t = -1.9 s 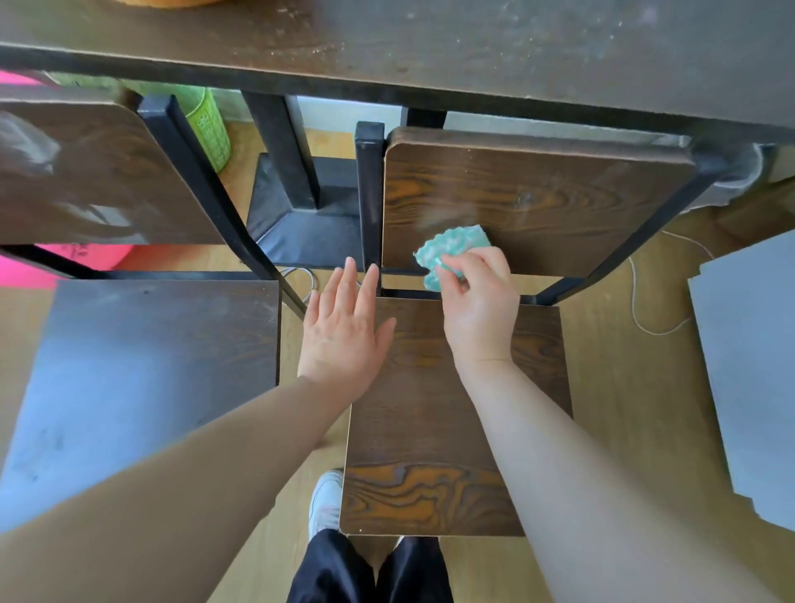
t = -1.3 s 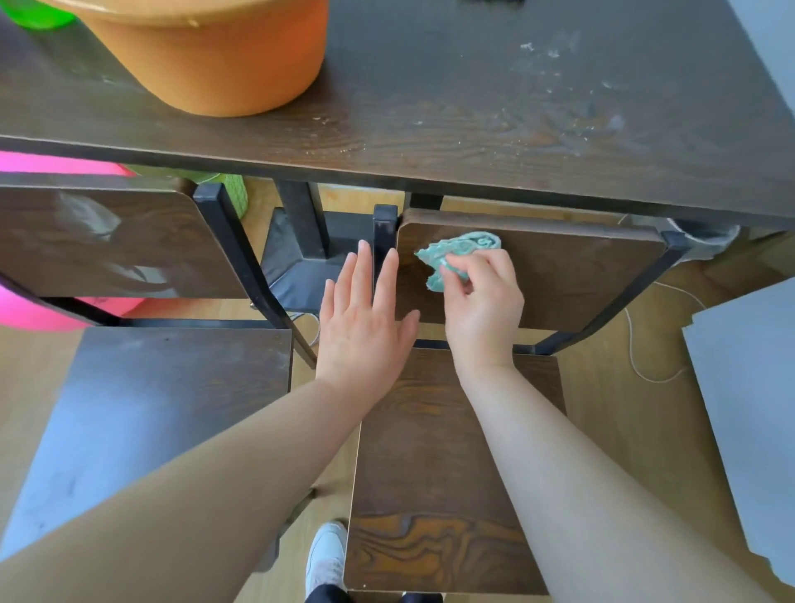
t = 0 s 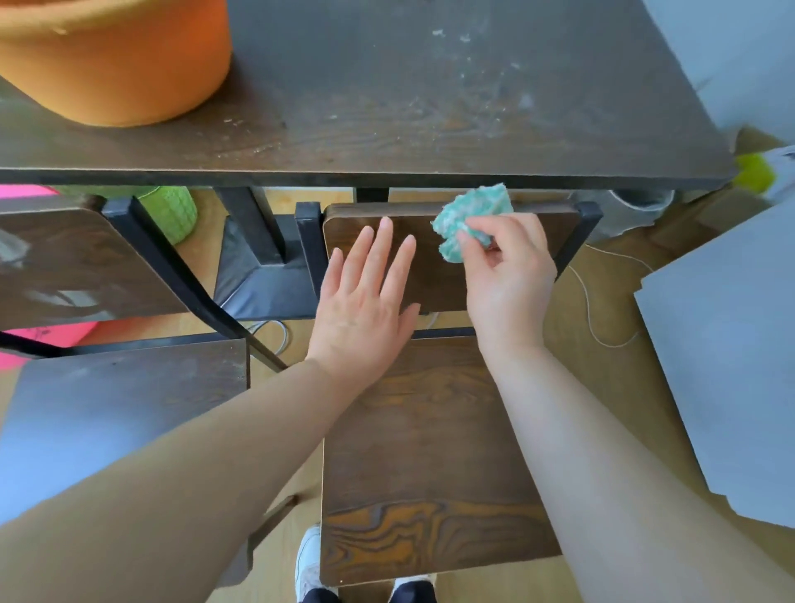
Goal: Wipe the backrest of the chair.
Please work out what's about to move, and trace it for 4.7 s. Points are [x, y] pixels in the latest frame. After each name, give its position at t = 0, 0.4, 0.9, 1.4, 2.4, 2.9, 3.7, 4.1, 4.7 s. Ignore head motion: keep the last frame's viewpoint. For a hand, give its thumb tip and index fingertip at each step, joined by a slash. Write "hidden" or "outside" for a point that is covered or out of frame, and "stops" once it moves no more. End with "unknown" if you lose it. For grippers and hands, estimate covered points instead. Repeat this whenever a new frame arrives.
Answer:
teal patterned cleaning cloth: [470, 216] [456, 244] [431, 322] [481, 283] [470, 293] [484, 317] [522, 271] [512, 314] [582, 226]
left hand: [411, 302]/[402, 238] [404, 332]/[395, 278] [389, 364]/[380, 315] [413, 345]/[400, 292] [411, 346]/[398, 296] [418, 352]/[404, 301] [428, 351]/[414, 300] [419, 355]/[404, 303] [512, 343]/[495, 284]
right hand: [470, 233]/[479, 220] [451, 256]/[459, 243] [429, 326]/[433, 320] [481, 300]/[487, 293] [469, 298]/[471, 297] [486, 327]/[490, 323] [523, 282]/[522, 278] [511, 321]/[514, 317] [582, 242]/[588, 233]

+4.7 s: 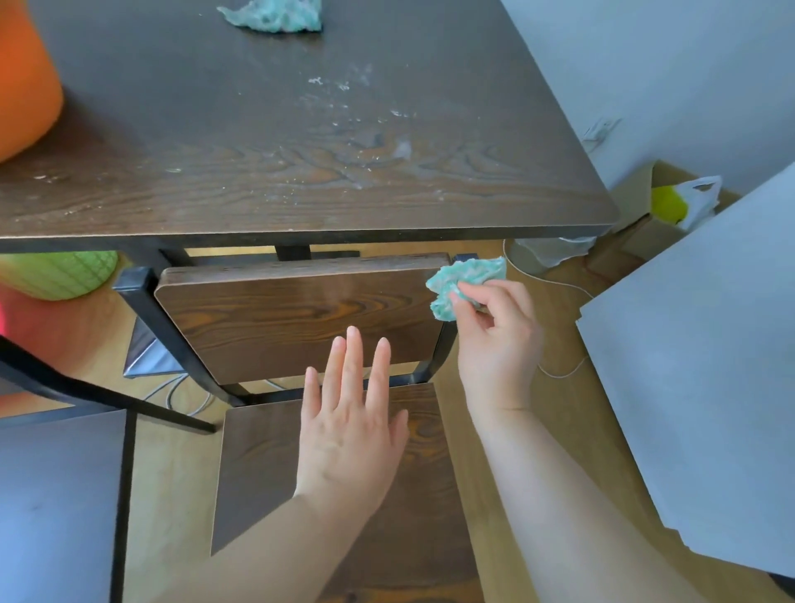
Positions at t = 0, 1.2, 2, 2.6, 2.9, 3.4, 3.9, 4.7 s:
teal patterned cleaning cloth: [460, 281] [415, 386] [450, 250] [343, 270] [244, 274] [127, 286] [142, 320] [354, 499]
left hand: [399, 411]/[376, 345] [346, 439]/[336, 387] [307, 377]/[277, 298] [192, 372]/[153, 299] [146, 372]/[99, 298] [98, 386]/[42, 314] [129, 418]/[90, 352] [269, 493]/[250, 437]
right hand: [461, 298]/[466, 288] [419, 386]/[422, 381] [459, 262]/[470, 226] [347, 282]/[358, 241] [241, 288]/[260, 244] [125, 291]/[142, 254] [153, 341]/[149, 318] [360, 505]/[367, 480]

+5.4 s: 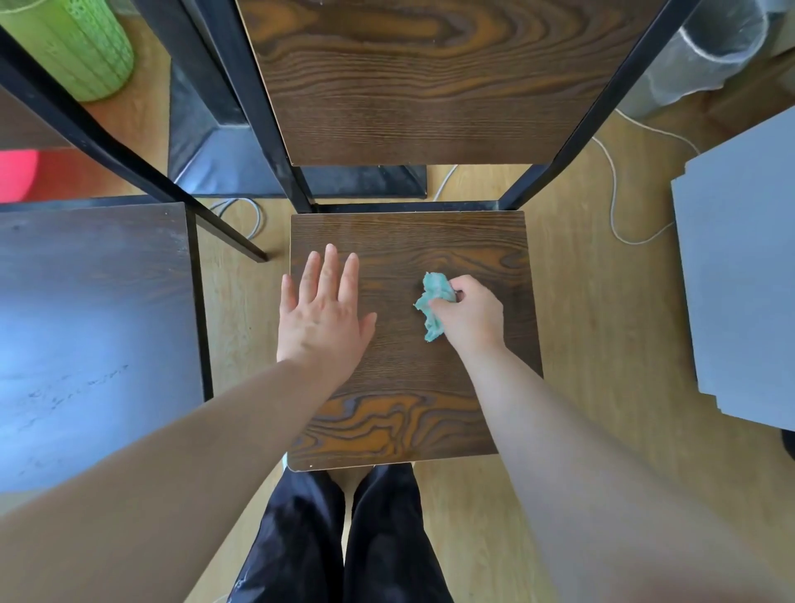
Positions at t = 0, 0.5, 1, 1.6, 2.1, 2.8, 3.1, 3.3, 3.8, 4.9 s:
teal patterned cleaning cloth: [435, 303] [458, 302] [460, 306] [402, 308] [291, 345] [487, 359] [475, 359] [431, 367] [308, 414] [283, 455]
left hand: [369, 303]/[345, 247] [382, 301]/[358, 245] [390, 298]/[368, 242] [345, 301]/[322, 247] [254, 349]/[230, 298] [284, 365]/[276, 311] [278, 372]/[271, 318] [267, 376]/[258, 323] [257, 403]/[247, 350] [246, 415]/[238, 361]
right hand: [434, 295]/[445, 286] [467, 298]/[462, 271] [459, 322]/[469, 284] [409, 331]/[404, 301] [312, 360]/[293, 343] [470, 386]/[494, 357] [474, 379]/[480, 357] [431, 389]/[437, 363] [324, 438]/[312, 413] [296, 485]/[286, 459]

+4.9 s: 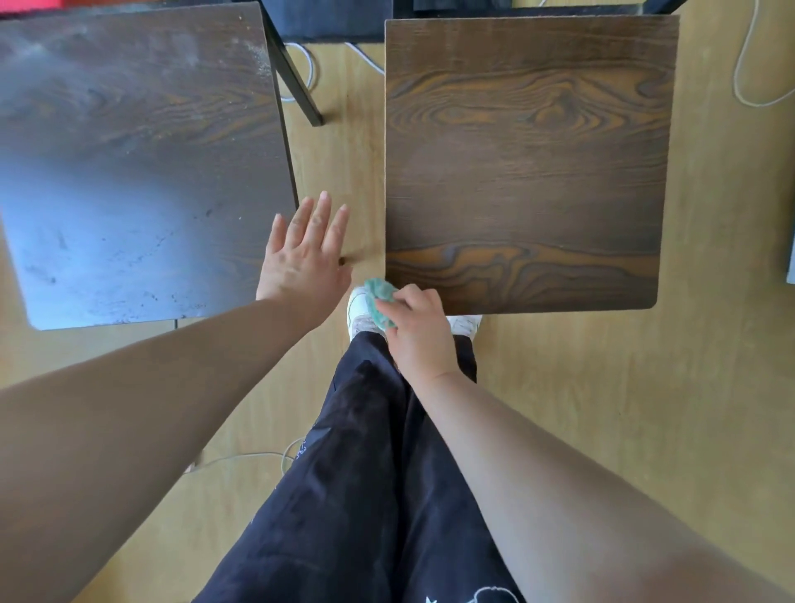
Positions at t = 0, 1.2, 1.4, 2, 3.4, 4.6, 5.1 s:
teal patterned cleaning cloth: [380, 302] [588, 7] [584, 3] [578, 4] [429, 7] [561, 7] [499, 28]
left hand: [347, 259]/[336, 200] [479, 129]/[468, 66] [493, 113]/[485, 49] [503, 115]/[492, 54] [435, 132]/[417, 74] [421, 144]/[405, 87] [408, 143]/[390, 89]
right hand: [394, 330]/[384, 306] outside outside [594, 1]/outside outside outside [503, 25]/[514, 1]

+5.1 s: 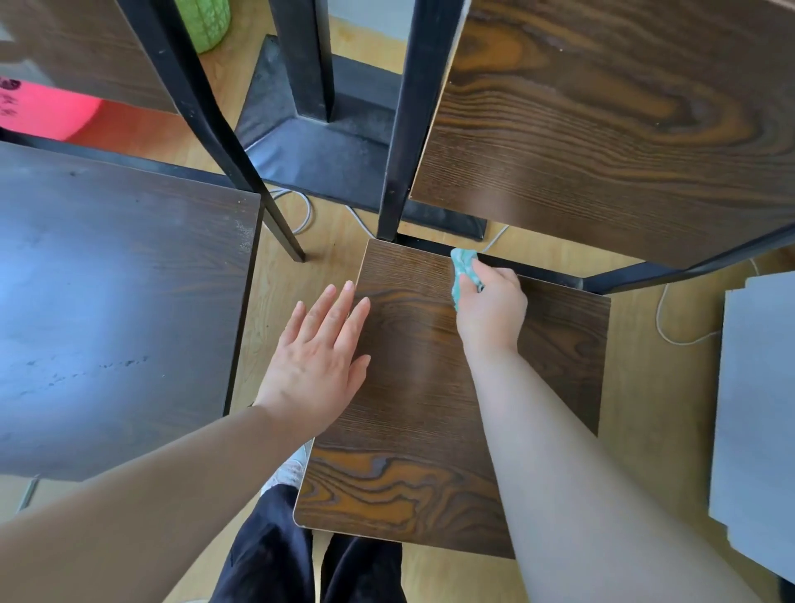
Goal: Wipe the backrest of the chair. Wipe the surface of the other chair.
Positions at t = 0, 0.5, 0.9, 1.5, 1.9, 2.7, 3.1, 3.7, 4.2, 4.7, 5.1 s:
teal patterned cleaning cloth: [465, 272] [347, 266] [490, 317] [516, 379] [395, 414] [254, 558] [189, 474] outside outside outside outside
left hand: [362, 351]/[357, 299] [318, 343]/[310, 287] [325, 346]/[321, 285] [332, 383]/[338, 326] [302, 421]/[311, 359] [183, 545]/[173, 474] [96, 483]/[79, 412] outside outside outside outside
right hand: [468, 273]/[480, 256] [359, 273]/[358, 253] [504, 320]/[511, 299] [522, 392]/[529, 372] [405, 434]/[401, 411] [271, 574]/[261, 542] [204, 486]/[206, 452] outside outside outside [83, 340]/[109, 326]

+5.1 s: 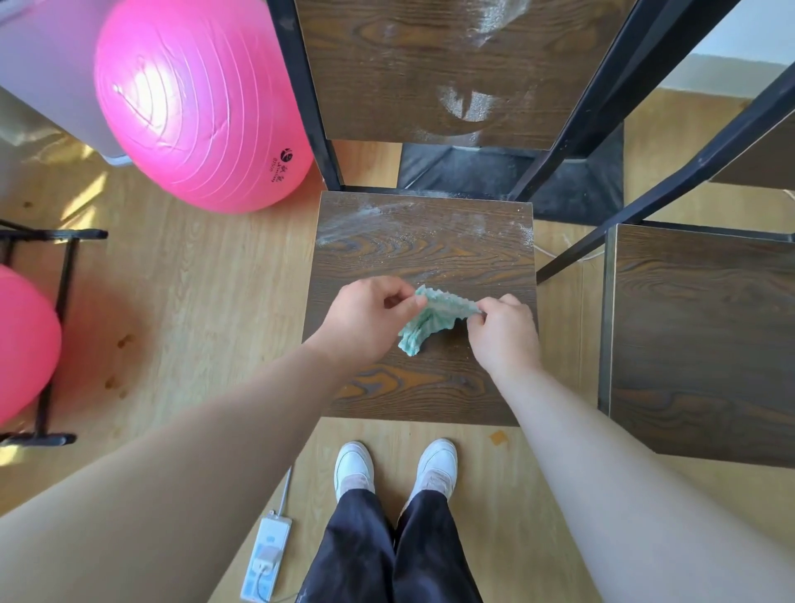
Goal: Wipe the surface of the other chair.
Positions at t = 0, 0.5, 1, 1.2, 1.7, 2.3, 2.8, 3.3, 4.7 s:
teal patterned cleaning cloth: [432, 316] [436, 275] [442, 274] [441, 336] [443, 325] [439, 320] [416, 317] [406, 318] [324, 234]
left hand: [418, 293]/[412, 311] [381, 235]/[377, 249] [387, 282]/[382, 295] [388, 363]/[379, 378] [388, 312]/[384, 325] [381, 316]/[371, 272] [376, 318]/[363, 274] [363, 323]/[346, 279] [280, 267]/[262, 231]
right hand: [481, 311]/[477, 304] [507, 251]/[501, 253] [509, 303]/[507, 296] [503, 374]/[496, 367] [508, 312]/[502, 296] [486, 321]/[494, 338] [434, 321]/[437, 305] [397, 335]/[404, 299] [339, 252]/[320, 221]

